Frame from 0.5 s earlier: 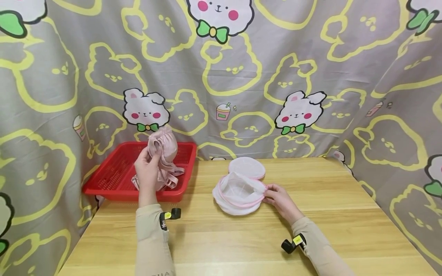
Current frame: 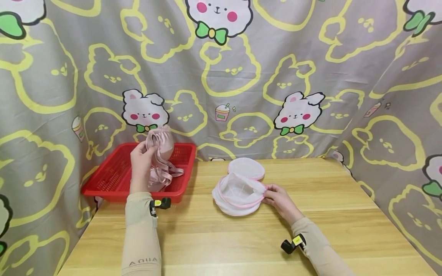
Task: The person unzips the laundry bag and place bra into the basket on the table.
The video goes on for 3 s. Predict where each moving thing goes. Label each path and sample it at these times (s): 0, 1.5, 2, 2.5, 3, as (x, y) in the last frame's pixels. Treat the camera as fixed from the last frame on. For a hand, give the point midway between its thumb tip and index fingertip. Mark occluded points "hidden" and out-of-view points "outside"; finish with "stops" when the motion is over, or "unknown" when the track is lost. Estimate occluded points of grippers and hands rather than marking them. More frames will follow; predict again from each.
pink bra: (161, 157) (168, 162) (169, 168) stops
left hand: (154, 143) (160, 158) (153, 151) (153, 149) unknown

